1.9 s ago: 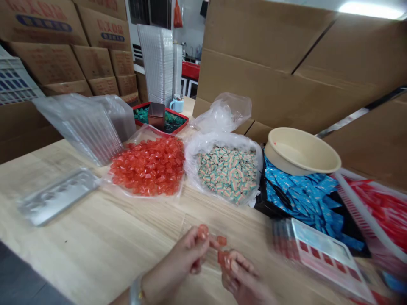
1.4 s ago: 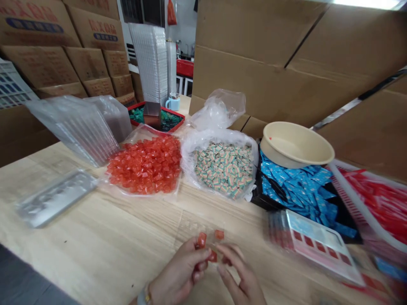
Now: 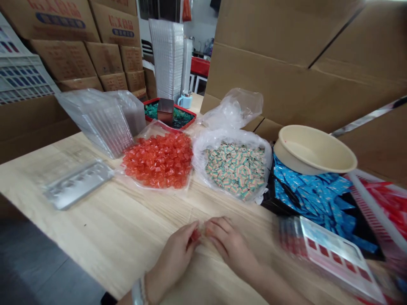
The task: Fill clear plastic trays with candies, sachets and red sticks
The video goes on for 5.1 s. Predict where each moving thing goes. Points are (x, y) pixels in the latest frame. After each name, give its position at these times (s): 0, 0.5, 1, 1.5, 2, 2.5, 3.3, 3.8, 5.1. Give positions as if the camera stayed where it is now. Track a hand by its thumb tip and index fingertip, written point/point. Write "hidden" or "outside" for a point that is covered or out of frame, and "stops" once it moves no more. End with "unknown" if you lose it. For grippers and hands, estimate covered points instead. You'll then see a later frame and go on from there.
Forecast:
clear plastic candy insert: (203, 229) (203, 229) (203, 229) (203, 229) (204, 232) (208, 230) (222, 232) (243, 243) outside
red jelly candy: hidden (206, 224) (206, 224) (206, 224) (206, 224) (206, 224) (206, 224) (206, 224) outside
left hand: (197, 240)/(201, 223) (178, 191)/(180, 184) (183, 184)/(184, 184) (201, 206)/(201, 212) (186, 223)/(192, 221) (192, 222)/(198, 221) (211, 221)/(209, 215) unknown
right hand: (210, 236)/(201, 228) (211, 224)/(206, 224) (208, 228)/(203, 217) (201, 211)/(195, 207) (198, 224)/(192, 223) (205, 220)/(198, 219) (211, 219)/(210, 216) (219, 252)/(216, 237) outside

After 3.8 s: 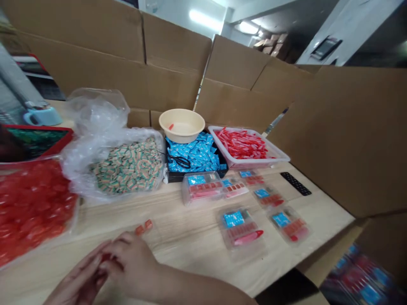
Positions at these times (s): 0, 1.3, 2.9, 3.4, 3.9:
clear plastic candy insert: (127, 239) (227, 272) (250, 187) (270, 185) hidden
red jelly candy: (139, 230) (208, 249) hidden hidden hidden
filled clear candy tray: (234, 188) (234, 188) (231, 187) (241, 187) (279, 190)
right hand: (103, 269)/(96, 258) (231, 251)/(225, 245) (249, 186)/(249, 184) (261, 182)/(259, 179) (312, 191)/(302, 194)

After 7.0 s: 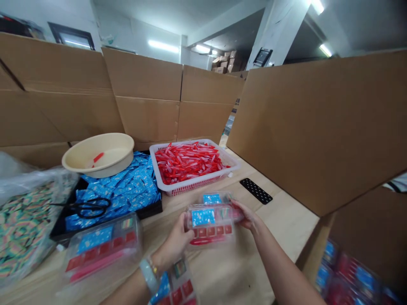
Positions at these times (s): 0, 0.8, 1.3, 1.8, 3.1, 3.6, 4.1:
filled clear candy tray: (211, 225) outside outside outside outside outside (95, 275)
filled clear candy tray: (221, 205) (213, 231) (202, 262) (177, 303) (171, 282) outside (104, 250)
filled clear candy tray: (175, 286) (175, 286) (175, 286) (175, 286) outside outside (137, 245)
left hand: (196, 234)/(199, 216) outside outside outside outside outside/(156, 291) unknown

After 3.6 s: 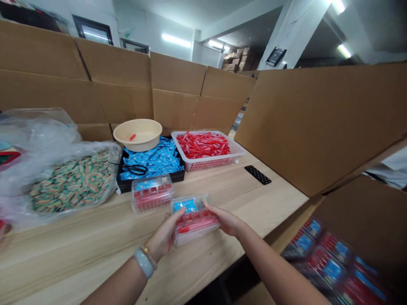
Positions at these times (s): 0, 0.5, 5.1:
filled clear candy tray: (194, 227) (167, 184) hidden
filled clear candy tray: (194, 216) (166, 176) (147, 174)
filled clear candy tray: (195, 234) (171, 191) hidden
right hand: (206, 202)/(198, 212) (182, 166)/(173, 176) (168, 167)/(159, 173)

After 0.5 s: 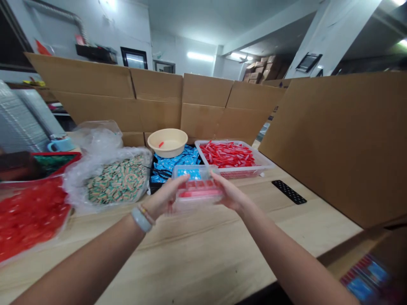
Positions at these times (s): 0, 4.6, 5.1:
filled clear candy tray: (197, 183) (178, 179) (183, 181)
right hand: (212, 175)/(203, 184) (198, 175)/(189, 179) (203, 216)/(196, 224)

